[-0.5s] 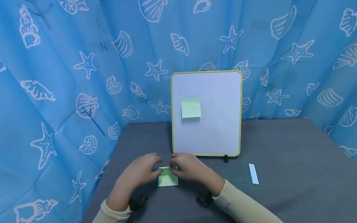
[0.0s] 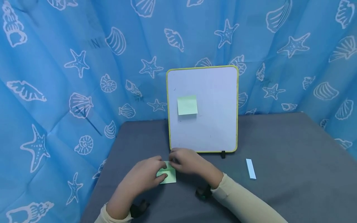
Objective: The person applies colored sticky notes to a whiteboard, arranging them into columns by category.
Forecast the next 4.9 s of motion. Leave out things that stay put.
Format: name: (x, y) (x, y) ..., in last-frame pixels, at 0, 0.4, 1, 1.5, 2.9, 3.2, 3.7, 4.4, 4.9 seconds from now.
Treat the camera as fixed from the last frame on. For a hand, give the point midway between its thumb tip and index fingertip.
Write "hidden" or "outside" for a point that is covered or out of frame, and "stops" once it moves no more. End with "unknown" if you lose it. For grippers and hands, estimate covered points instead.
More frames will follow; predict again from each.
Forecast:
green square sticky note: (167, 166) (166, 165) (166, 164) (166, 163) (167, 158) (168, 155) (169, 151) (177, 143) (183, 133)
left hand: (169, 174) (170, 180) (168, 185) (169, 183) stops
right hand: (173, 165) (174, 163) (174, 162) (174, 162) (176, 156) (177, 153) (179, 151) (186, 142) (193, 133)

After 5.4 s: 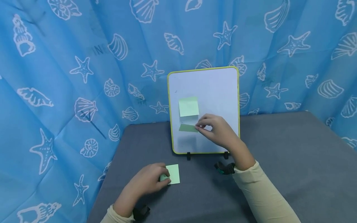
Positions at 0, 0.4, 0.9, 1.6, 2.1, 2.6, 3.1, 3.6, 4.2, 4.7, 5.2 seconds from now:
left hand: (174, 181) (174, 181) (174, 182) (174, 182) (175, 175) (186, 142) (192, 129) (192, 131) (192, 133) (189, 131) (190, 129)
right hand: (200, 129) (201, 126) (202, 124) (201, 124) (200, 127) (200, 130) (199, 134) (199, 137) stops

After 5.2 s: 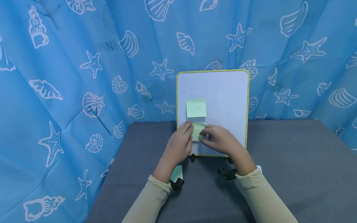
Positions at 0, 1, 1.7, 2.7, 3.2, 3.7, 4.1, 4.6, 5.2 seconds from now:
right hand: (204, 139) (197, 132) (197, 133) (200, 132) (203, 131) (207, 130) (201, 132) (205, 131) (210, 131)

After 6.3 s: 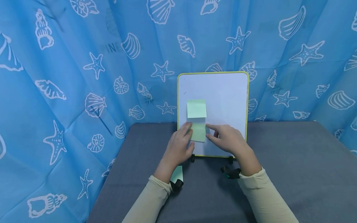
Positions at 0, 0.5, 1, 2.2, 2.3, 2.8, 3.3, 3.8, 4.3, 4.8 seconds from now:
left hand: (197, 136) (197, 136) (197, 136) (203, 137) (205, 138) (230, 157) (251, 177) (252, 184) (258, 187) (260, 196)
right hand: (210, 132) (209, 132) (208, 133) (249, 163) (252, 167) (259, 179) (259, 178) (260, 176) (259, 169) (258, 167)

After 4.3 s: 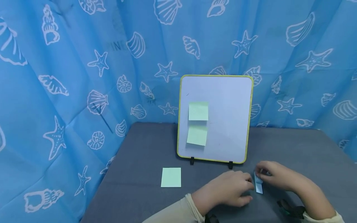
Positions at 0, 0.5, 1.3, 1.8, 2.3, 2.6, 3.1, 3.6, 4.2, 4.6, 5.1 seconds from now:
narrow blue sticky note: (258, 179) (258, 177) (258, 178) (259, 178) (259, 179) (258, 178) (259, 176) (260, 174) (262, 169) (262, 166) (267, 150)
left hand: (257, 195) (259, 203) (262, 203) stops
right hand: (259, 176) (258, 174) (258, 174) (258, 175) (258, 175) (259, 175) (261, 174) (263, 171) (265, 166) (267, 160) (273, 150)

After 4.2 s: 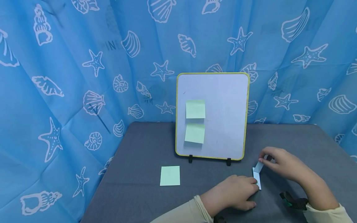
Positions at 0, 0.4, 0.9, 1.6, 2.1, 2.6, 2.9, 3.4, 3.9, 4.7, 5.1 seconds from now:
narrow blue sticky note: (259, 165) (259, 162) (264, 147) (254, 141) (235, 118) (223, 102) (221, 106) (221, 107) (219, 106) stops
left hand: (261, 199) (261, 199) (262, 199) (255, 184) (230, 151) (216, 138) (215, 131) (219, 122) (220, 111) stops
right hand: (262, 162) (264, 157) (270, 146) (262, 140) (244, 120) (232, 106) (229, 108) (227, 111) (225, 113) (223, 115) (223, 117)

